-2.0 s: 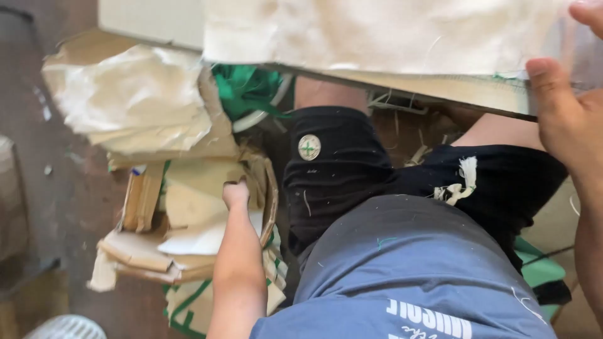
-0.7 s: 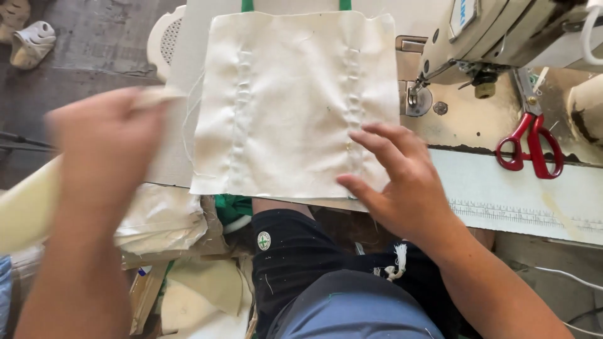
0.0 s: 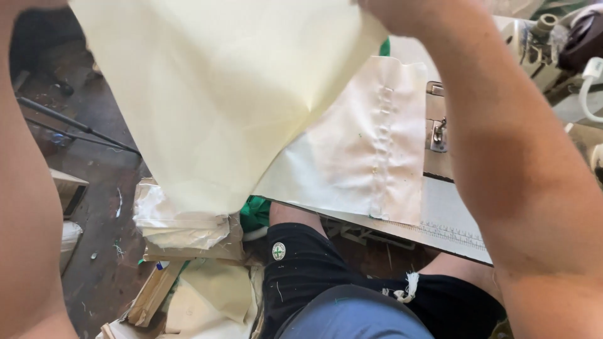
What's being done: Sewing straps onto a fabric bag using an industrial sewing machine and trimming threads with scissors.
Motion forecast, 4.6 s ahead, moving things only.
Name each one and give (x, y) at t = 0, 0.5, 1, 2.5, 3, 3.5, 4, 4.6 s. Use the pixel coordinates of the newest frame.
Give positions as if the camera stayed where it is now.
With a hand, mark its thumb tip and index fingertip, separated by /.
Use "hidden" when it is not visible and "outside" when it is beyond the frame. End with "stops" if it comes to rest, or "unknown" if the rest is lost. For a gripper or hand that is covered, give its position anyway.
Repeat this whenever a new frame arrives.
pale yellow lining sheet: hidden hidden hidden (329, 133) (289, 138) (333, 138) (327, 138) (332, 126)

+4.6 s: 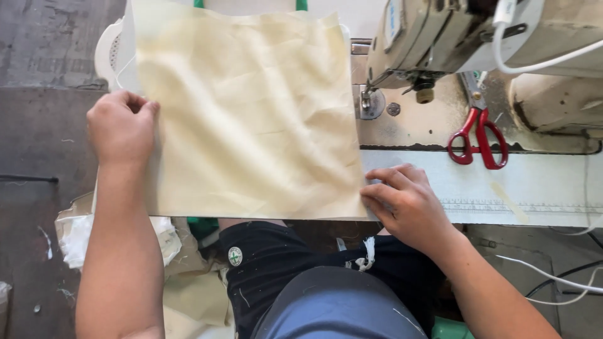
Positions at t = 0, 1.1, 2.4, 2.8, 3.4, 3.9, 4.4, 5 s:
pale yellow lining sheet: (250, 115) (237, 108) (237, 108) (237, 108) (237, 108) (249, 103) (250, 106) (253, 100)
left hand: (153, 106)/(148, 112) (373, 150)/(372, 149) (382, 148)/(384, 146) (419, 209)/(415, 207) (368, 146)/(362, 110) (290, 90)/(274, 51) (145, 134)/(142, 135) (226, 64)/(221, 45)
right hand: (366, 199)/(366, 194) (496, 217)/(498, 187) unknown

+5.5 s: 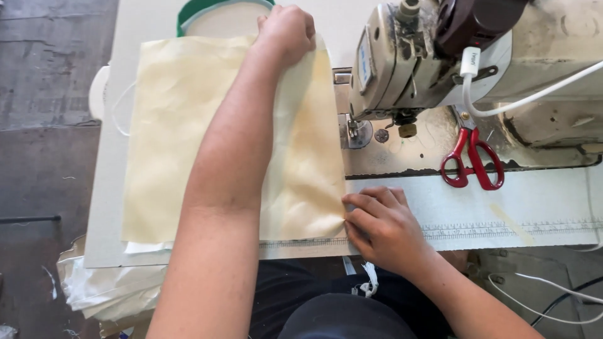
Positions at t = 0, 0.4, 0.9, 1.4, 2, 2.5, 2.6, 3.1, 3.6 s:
white bag panel with green strap: (236, 141) (236, 141) (236, 141) hidden hidden hidden hidden (235, 146) (252, 132)
pale yellow lining sheet: (236, 141) (241, 136) (243, 148) (233, 152) (239, 154) (235, 153) (236, 152) (235, 145) (251, 133)
right hand: (346, 220)/(354, 223) (367, 215)/(353, 206) (352, 226)/(349, 223) (352, 230)/(350, 229) (354, 232)/(352, 231) (352, 232)/(350, 231) (366, 232)/(350, 232) (363, 234)/(345, 223) (374, 224)/(362, 214)

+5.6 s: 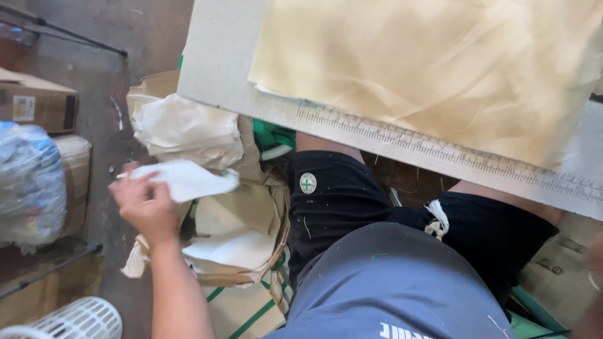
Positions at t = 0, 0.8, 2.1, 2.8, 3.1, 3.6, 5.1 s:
white hemmed pocket piece: (184, 179) (464, 204) (480, 42) (448, 20) (447, 26) (439, 38) (434, 52)
left hand: (162, 184)/(171, 185) (299, 177)/(299, 170) outside outside outside outside outside
right hand: (563, 193)/(548, 200) outside outside outside outside (578, 144)/(578, 145) (556, 147)/(562, 144)

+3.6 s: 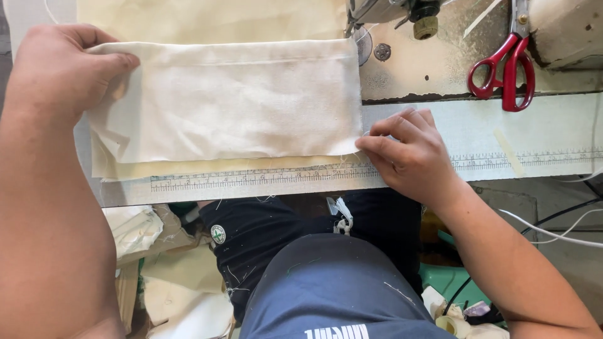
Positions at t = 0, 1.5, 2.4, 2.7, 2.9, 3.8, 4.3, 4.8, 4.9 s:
pale yellow lining sheet: (217, 26) (217, 26) (217, 26) (217, 26) (217, 26) (215, 14) stops
left hand: (131, 64)/(128, 61) (112, 63)/(108, 68) (322, 51)/(320, 51) (323, 47)/(331, 39) (337, 70)/(339, 69) (347, 105)/(343, 63) (354, 117)/(342, 64) (357, 109)/(344, 56) (354, 104)/(346, 57)
right hand: (362, 143)/(360, 145) (356, 149)/(356, 145) (360, 144)/(361, 144) (361, 143)/(362, 144) (361, 143)/(355, 126) (353, 152)/(347, 96) (360, 64)/(363, 27) (375, 151)/(368, 141) (374, 153)/(365, 144)

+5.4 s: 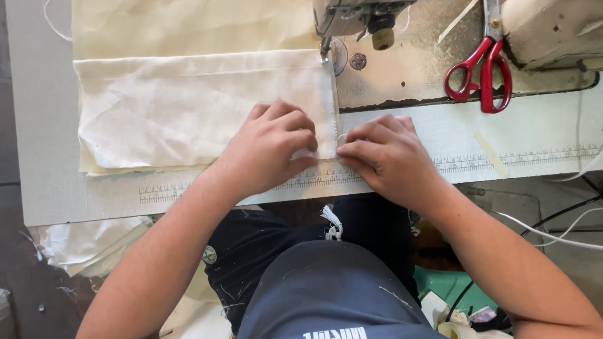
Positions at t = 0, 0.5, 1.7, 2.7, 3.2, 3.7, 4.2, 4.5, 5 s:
pale yellow lining sheet: (193, 33) (193, 33) outside outside outside outside (176, 152) (174, 146) (177, 160)
white hemmed pocket piece: (207, 110) (207, 109) (198, 54) (189, 15) (190, 15) (203, 29) (262, 162) (266, 155) (271, 160)
left hand: (313, 163)/(308, 150) (312, 155)/(306, 151) (325, 93)/(319, 26) (324, 49)/outside (323, 48)/outside outside (74, 60)/(20, 44) (33, 164)/outside (12, 238)/(0, 230)
right hand: (341, 154)/(341, 150) (348, 149)/(343, 144) (347, 113)/(327, 102) unknown

